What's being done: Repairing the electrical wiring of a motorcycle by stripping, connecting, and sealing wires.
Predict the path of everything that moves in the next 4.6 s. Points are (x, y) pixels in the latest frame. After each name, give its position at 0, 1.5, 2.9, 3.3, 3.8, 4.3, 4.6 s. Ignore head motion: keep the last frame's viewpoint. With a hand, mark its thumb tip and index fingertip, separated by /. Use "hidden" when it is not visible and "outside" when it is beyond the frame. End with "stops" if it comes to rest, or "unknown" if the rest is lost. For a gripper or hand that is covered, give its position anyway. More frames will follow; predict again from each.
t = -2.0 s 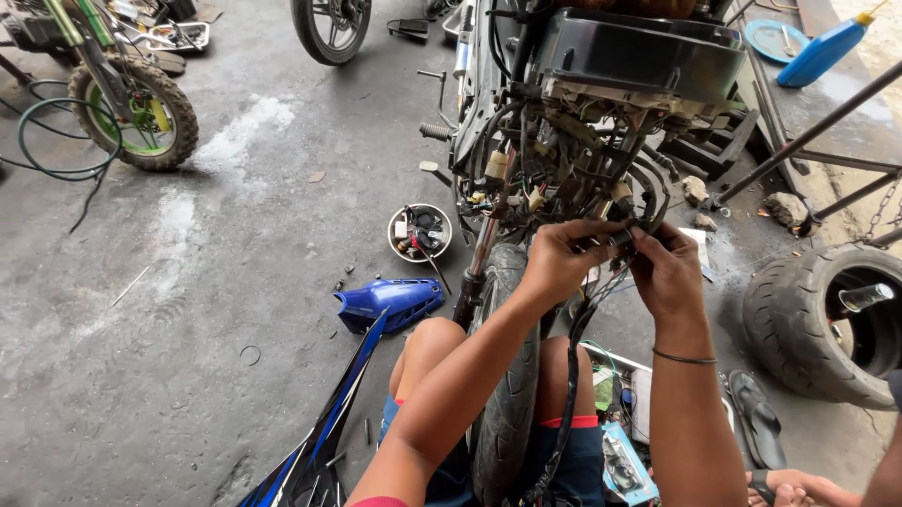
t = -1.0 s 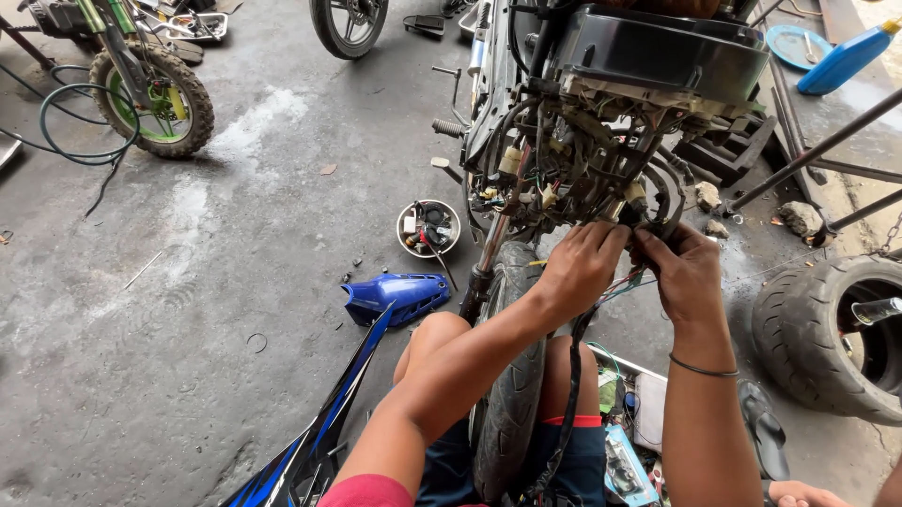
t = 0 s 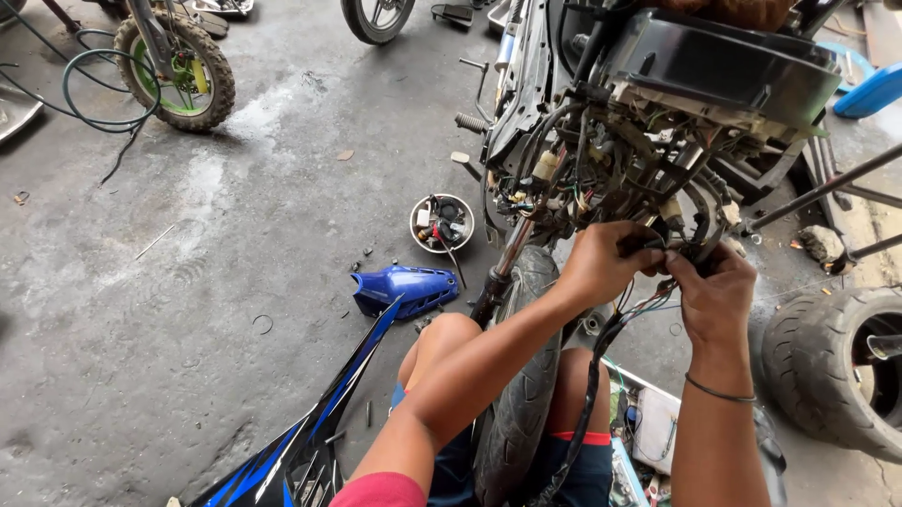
small black wire connector: (657, 258) (645, 246) hidden hidden (620, 456) (620, 412) (620, 408)
black wiring harness with handlebar switch: (592, 387) (583, 397) (575, 450) stops
left hand: (660, 254)/(659, 239) (647, 252)/(649, 245) (631, 400)/(682, 352) (633, 451)/(656, 435) (626, 476)/(647, 466) (617, 428)/(632, 428) (616, 419)/(634, 424)
right hand: (664, 252)/(675, 244) (654, 246)/(661, 254) (617, 385)/(614, 368) (625, 431)/(623, 398) (619, 444)/(596, 415) (617, 415)/(614, 387) (620, 411)/(613, 383)

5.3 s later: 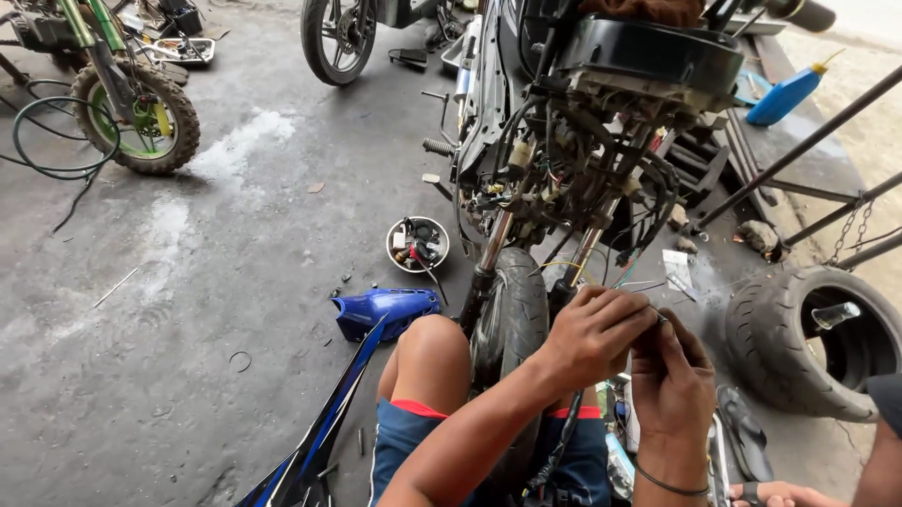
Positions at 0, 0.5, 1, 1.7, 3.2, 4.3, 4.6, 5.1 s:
small black wire connector: (658, 318) (635, 320) (632, 323) (628, 323) (631, 329) stops
left hand: (640, 324)/(655, 314) (625, 327)/(627, 319) (620, 327)/(626, 320) (618, 327)/(622, 323) (621, 331)/(623, 325) (615, 332)/(620, 323) (607, 330)/(621, 321) (616, 334)/(622, 324)
right hand: (666, 332)/(665, 314) (647, 334)/(649, 322) (643, 338)/(644, 327) (640, 338)/(641, 327) (640, 337)/(636, 331) (639, 340)/(642, 337) stops

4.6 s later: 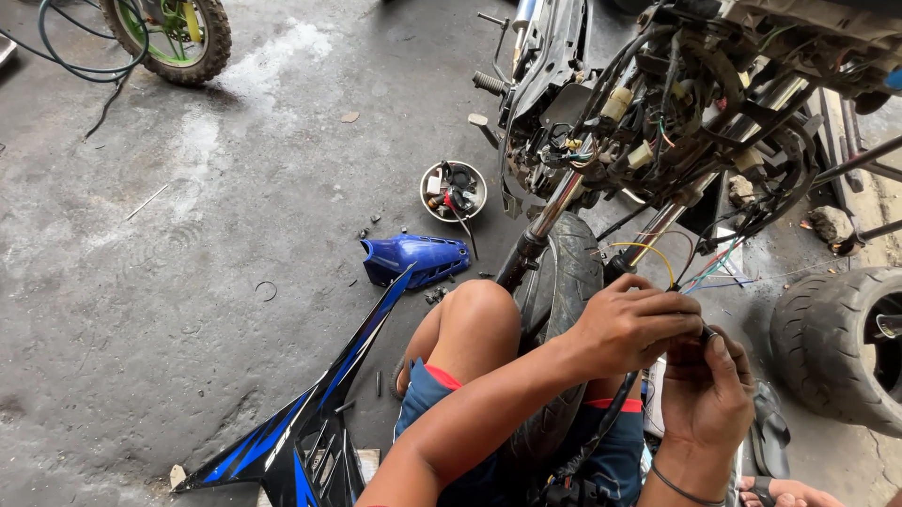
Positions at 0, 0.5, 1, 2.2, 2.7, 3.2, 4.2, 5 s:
left hand: (680, 329)/(701, 322) (695, 338)/(704, 327) (688, 332)/(703, 331) (694, 344)/(707, 334) (700, 322)/(702, 317) (701, 341)/(714, 332) (710, 346)/(698, 316) (692, 321)/(698, 321)
right hand: (716, 346)/(720, 338) (719, 350)/(724, 342) (717, 349)/(721, 343) (721, 348)/(717, 341) (728, 335)/(720, 321) (707, 341)/(706, 334) (727, 334)/(719, 327) (708, 336)/(705, 318)

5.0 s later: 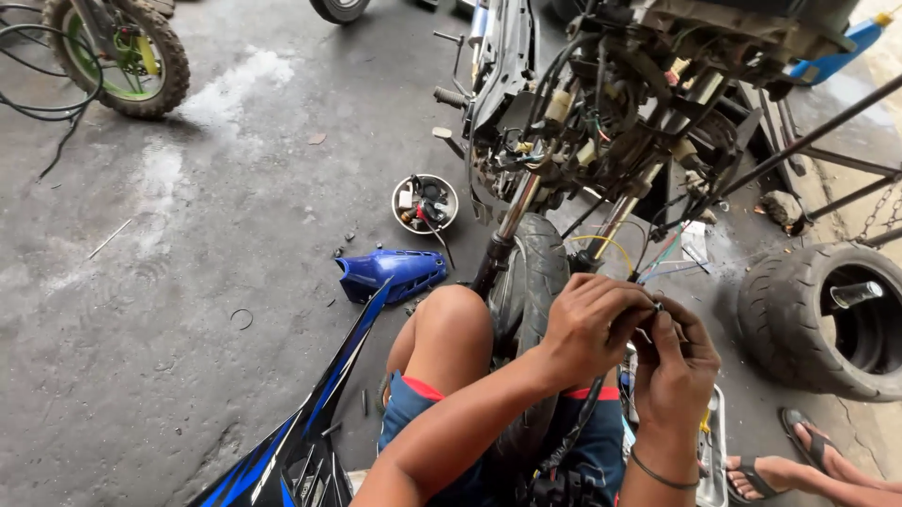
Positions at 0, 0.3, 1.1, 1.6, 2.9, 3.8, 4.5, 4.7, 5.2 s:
small black wire connector: (655, 306) (653, 305) (643, 307) (645, 313) (689, 210) hidden hidden hidden hidden
black wiring harness with handlebar switch: (592, 396) (592, 396) (592, 396) (592, 396) (643, 374) (626, 357) (637, 356) (691, 371) (691, 371)
cigarette with orange filter: hidden hidden hidden hidden hidden hidden outside outside (458, 192)
left hand: (643, 305)/(648, 304) (639, 300)/(644, 296) (626, 299)/(631, 296) (627, 301)/(632, 296) (681, 214)/(682, 213) (661, 215)/(649, 209) (684, 215)/(670, 208) (679, 241)/(677, 213) (550, 362)/(548, 363)
right hand: (662, 318)/(659, 302) (652, 317)/(659, 302) (642, 311)/(644, 307) (640, 315)/(645, 310) (686, 191)/(690, 191) (687, 218)/(691, 195) (755, 223)/(793, 206) (684, 268)/(702, 231) (534, 266)/(552, 273)

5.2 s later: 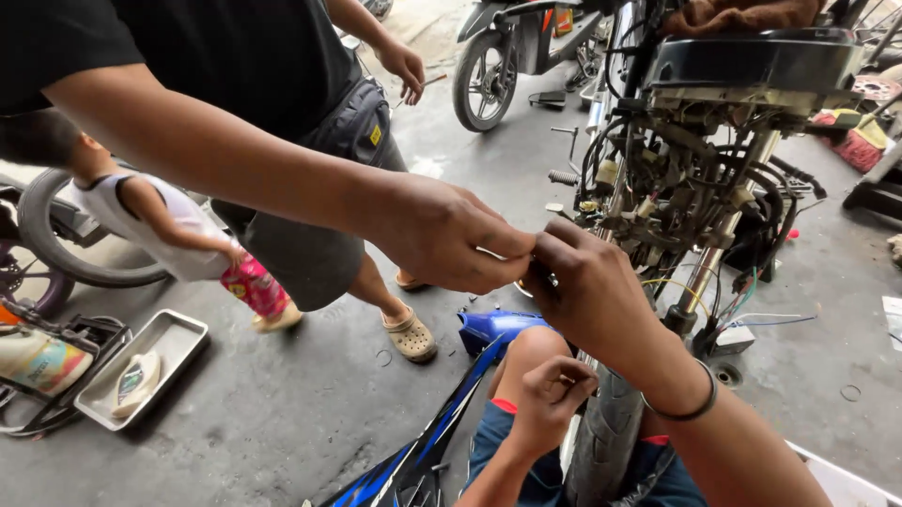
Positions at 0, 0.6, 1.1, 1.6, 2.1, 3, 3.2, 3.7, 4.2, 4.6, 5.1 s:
black wiring harness with handlebar switch: (703, 378) (703, 378) (703, 378) (703, 378) (703, 378) (701, 407) (698, 406) (693, 409) (687, 416) stops
cigarette with orange filter: (509, 232) (636, 414) hidden hidden hidden hidden hidden hidden hidden hidden hidden
left hand: (594, 379)/(591, 378) (557, 334)/(551, 330) (545, 322)/(539, 322) (541, 321)/(537, 321) (569, 325)/(566, 324) (742, 243)/(740, 242) (732, 240)/(734, 236) (737, 233)/(736, 230) (741, 232)/(736, 222) (744, 238)/(743, 237) (735, 249)/(714, 225)
right hand: (527, 265)/(541, 270) (641, 444)/(638, 422) outside outside outside/(809, 453) (734, 264)/(776, 228) (743, 256)/(800, 226) (728, 252)/(801, 220) (745, 257)/(799, 236) (746, 260)/(797, 242) (732, 245)/(748, 238)

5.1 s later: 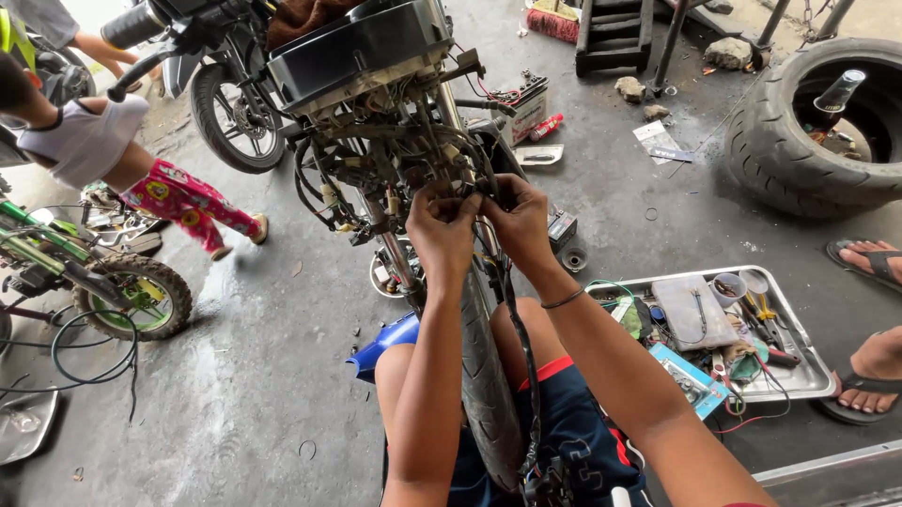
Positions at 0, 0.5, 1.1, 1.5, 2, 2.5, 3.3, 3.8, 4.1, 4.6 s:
black wiring harness with handlebar switch: (526, 352) (525, 346) (515, 341) (515, 334) (518, 327) (520, 332) (521, 333) stops
left hand: (476, 198)/(450, 185) (472, 200)/(464, 183) (475, 192)/(466, 187) (474, 199)/(473, 190) (480, 203)/(470, 194) (475, 211)/(465, 193) (468, 220)/(473, 206) (474, 202)/(482, 204) (468, 217)/(469, 201) (474, 214)/(478, 221)
right hand: (472, 195)/(480, 181) (482, 179)/(487, 186) (475, 181)/(488, 190) (477, 177)/(490, 190) (483, 184)/(494, 192) (483, 188)/(492, 188) (485, 187)/(498, 195) (481, 197)/(484, 196) (480, 198)/(483, 194) (488, 192)/(491, 197)

